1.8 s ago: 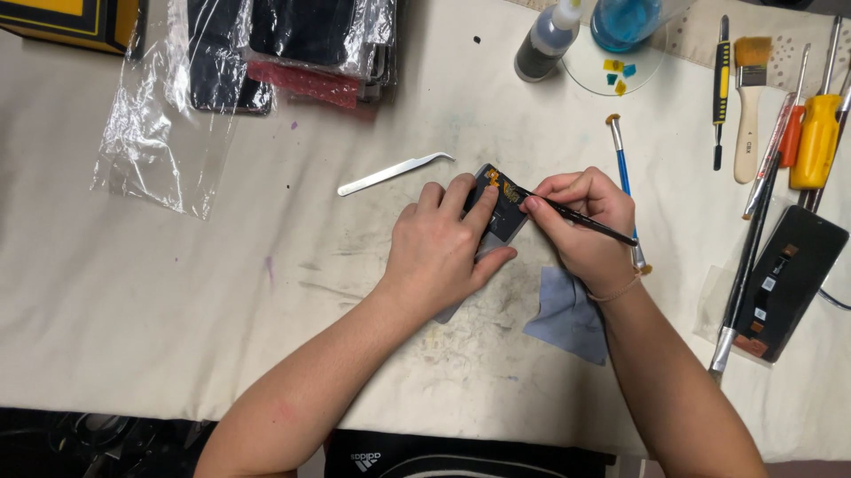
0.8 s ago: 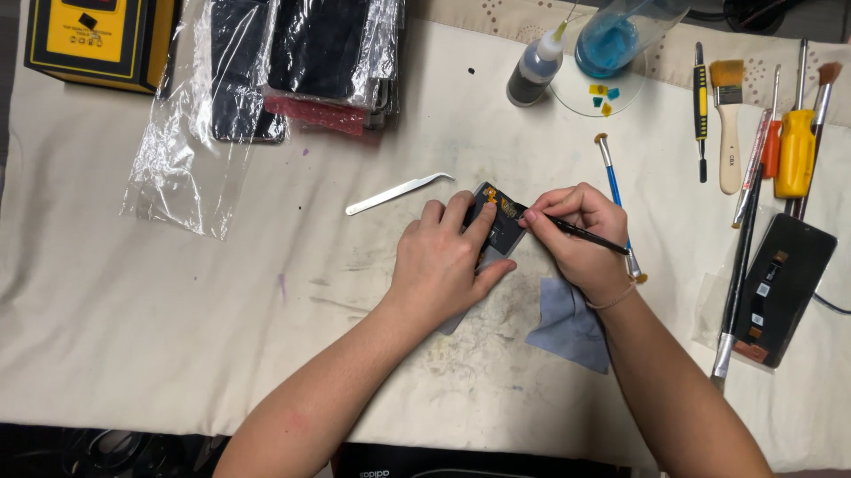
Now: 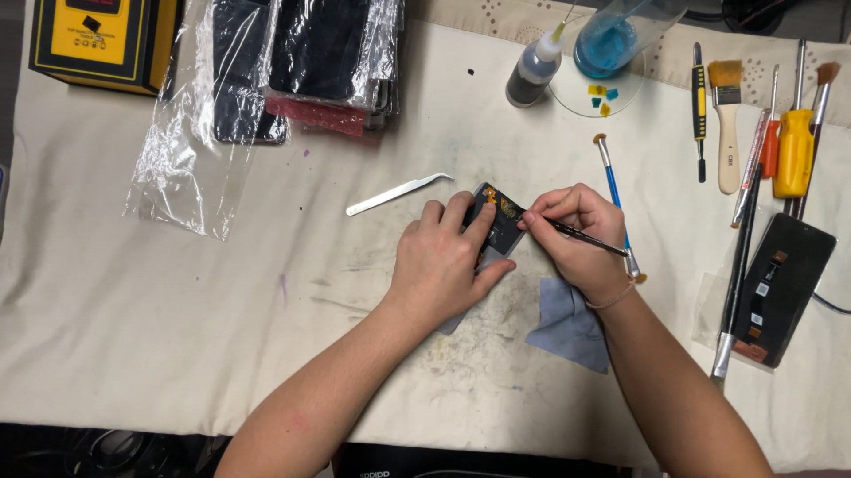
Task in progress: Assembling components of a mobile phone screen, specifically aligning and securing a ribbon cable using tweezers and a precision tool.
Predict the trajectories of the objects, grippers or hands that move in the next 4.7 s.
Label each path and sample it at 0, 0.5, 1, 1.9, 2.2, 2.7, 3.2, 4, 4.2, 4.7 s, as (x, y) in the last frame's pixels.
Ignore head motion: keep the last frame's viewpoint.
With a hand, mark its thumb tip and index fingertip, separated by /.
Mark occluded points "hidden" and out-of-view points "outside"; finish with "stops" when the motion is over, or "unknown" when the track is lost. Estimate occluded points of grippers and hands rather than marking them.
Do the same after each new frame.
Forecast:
black curved tweezers: (570, 231) (574, 232) (573, 233) (578, 234) (580, 232) (579, 232) (577, 234) (571, 235) (568, 232) (591, 227)
left hand: (506, 266)/(488, 208) (507, 263)/(489, 205) (507, 265)/(489, 207) (509, 265)/(490, 207) (508, 265)/(488, 207) (507, 266)/(488, 206) (507, 266)/(488, 208) (508, 266)/(487, 211) (508, 266)/(487, 209) (474, 279)/(459, 278)
right hand: (525, 215)/(544, 218) (526, 215)/(546, 220) (525, 217)/(546, 221) (530, 215)/(552, 222) (532, 213)/(553, 222) (532, 213)/(552, 220) (527, 217)/(548, 222) (529, 215)/(548, 218) (528, 213)/(546, 216) (552, 197)/(575, 208)

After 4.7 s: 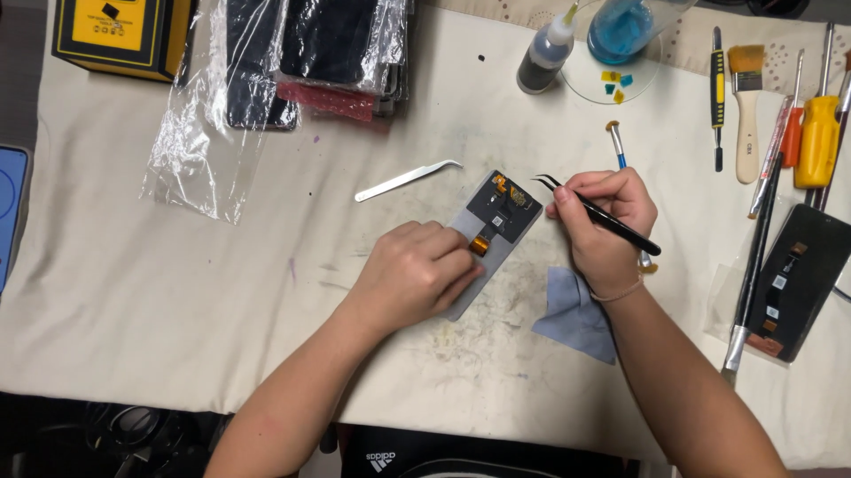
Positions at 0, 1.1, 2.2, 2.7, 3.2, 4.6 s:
black curved tweezers: (600, 216) (558, 256) (557, 262) (555, 260) (556, 254) (560, 252)
left hand: (479, 267)/(464, 265) (488, 293)/(492, 251) (485, 305)/(490, 253) (483, 310)/(491, 254) (482, 310)/(490, 254) (480, 321)/(489, 254)
right hand: (560, 185)/(583, 197) (513, 239)/(531, 243) (513, 242)/(534, 246) (511, 238)/(529, 242) (510, 231)/(524, 237) (516, 227)/(531, 237)

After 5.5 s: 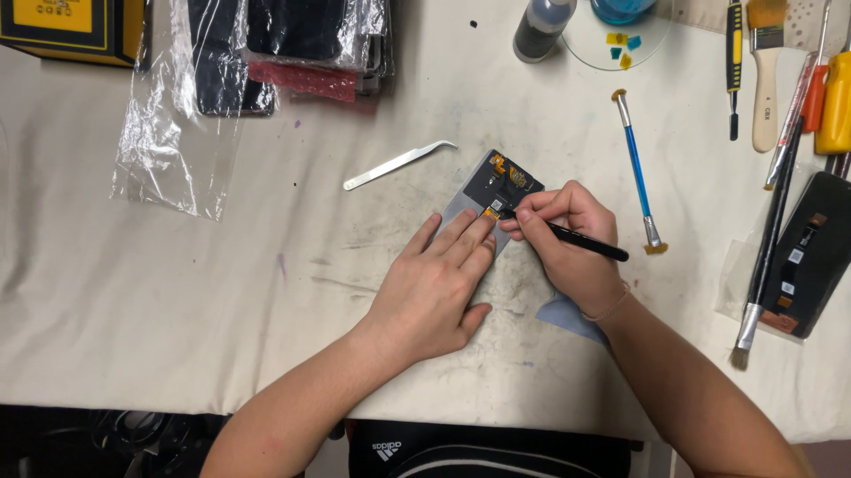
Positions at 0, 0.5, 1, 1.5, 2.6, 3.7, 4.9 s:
phone screen panel with ribbon cable: (480, 216) (480, 217) (479, 219) (479, 229) (493, 223) (492, 209) (491, 193)
black curved tweezers: (568, 235) (558, 246) (563, 246) (561, 243) (652, 183) (657, 197) (657, 197)
left hand: (483, 310)/(489, 242) (481, 309)/(489, 241) (478, 311)/(490, 241) (470, 237)/(486, 228) (473, 214)/(500, 178) (477, 287)/(482, 223) (465, 259)/(474, 213)
right hand: (521, 209)/(534, 220) (511, 218)/(528, 227) (514, 223)/(531, 230) (512, 220)/(529, 224) (636, 177)/(659, 194) unknown

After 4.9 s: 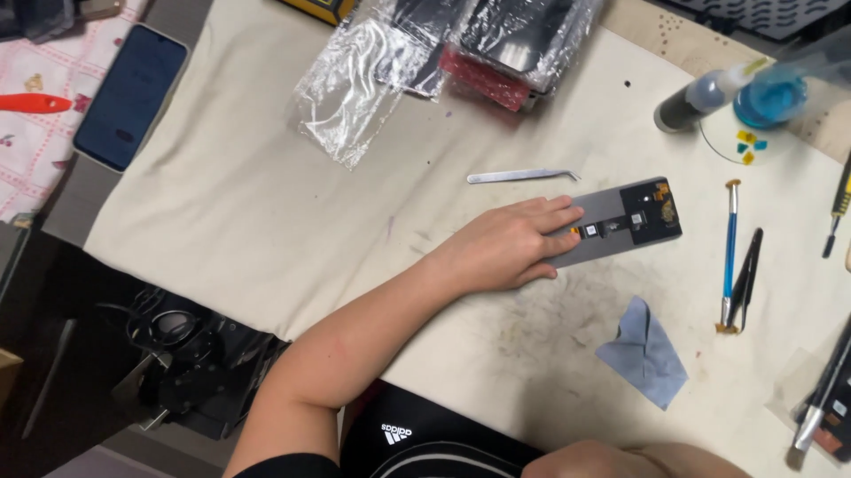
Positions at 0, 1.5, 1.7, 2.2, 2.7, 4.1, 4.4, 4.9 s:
small brush with clear pink handle: hidden (644, 272) (648, 271) (652, 276) (649, 274) (669, 269) (669, 266) (681, 267)
left hand: (555, 275)/(578, 237) (556, 274)/(572, 244) (557, 274)/(573, 243) (555, 275)/(574, 239) (556, 275)/(572, 238) (558, 274)/(573, 236) (560, 276)/(597, 245) (555, 272)/(590, 245)
right hand: outside (586, 248)/(600, 253) (585, 250)/(597, 254) (589, 249)/(598, 255) (592, 247)/(601, 252) (610, 255)/(614, 248) (611, 252)/(614, 245) (618, 254)/(620, 249)

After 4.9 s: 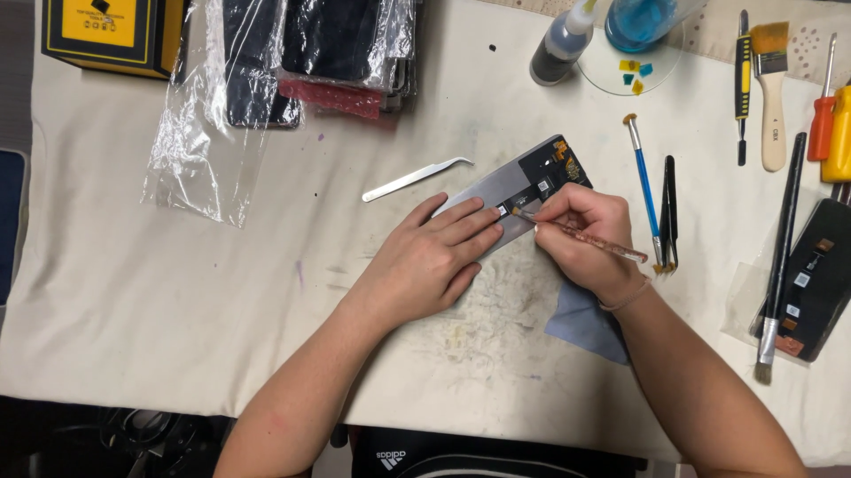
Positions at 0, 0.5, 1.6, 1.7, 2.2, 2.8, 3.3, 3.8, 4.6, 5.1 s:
small brush with clear pink handle: (580, 235) (585, 229) (592, 220) (593, 223) (613, 210) (608, 213) (609, 212) (621, 201) (642, 199) (646, 199)
right hand: (537, 224)/(537, 219) (540, 214)/(542, 209) (556, 204)/(556, 200) (555, 207)/(554, 203) (577, 194)/(571, 191) (571, 199)/(564, 195) (570, 199)/(564, 194) (587, 185)/(581, 181) (604, 182)/(600, 188) (603, 178)/(602, 184)

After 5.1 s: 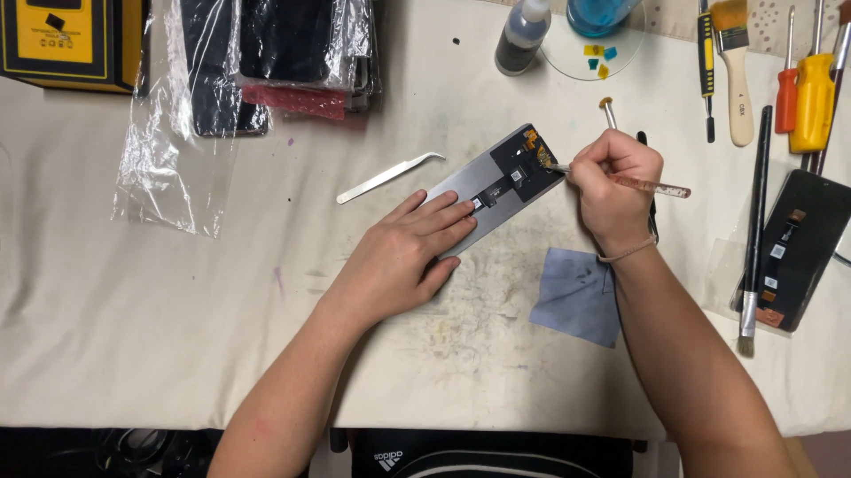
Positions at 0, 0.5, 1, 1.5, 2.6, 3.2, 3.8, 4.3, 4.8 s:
phone screen panel with ribbon cable: (483, 197) (483, 197) (484, 195) (483, 195) (484, 195) (484, 192) (467, 204) (437, 230) (405, 242)
small brush with clear pink handle: (620, 181) (617, 178) (605, 172) (592, 169) (586, 168) (586, 174) (531, 202) (600, 177) (565, 171)
left hand: (453, 260)/(476, 221) (454, 261)/(477, 221) (456, 260)/(477, 220) (456, 260)/(477, 219) (456, 260)/(477, 219) (456, 260)/(478, 220) (445, 259)/(463, 202) (444, 258)/(402, 234) (415, 266)/(443, 209)
right hand: (577, 163)/(576, 168) (578, 159)/(575, 165) (569, 154)/(565, 154) (559, 156)/(553, 150) (558, 151)/(556, 146) (550, 159)/(550, 153) (481, 211)/(498, 175) (558, 156)/(586, 150) (533, 162)/(556, 146)

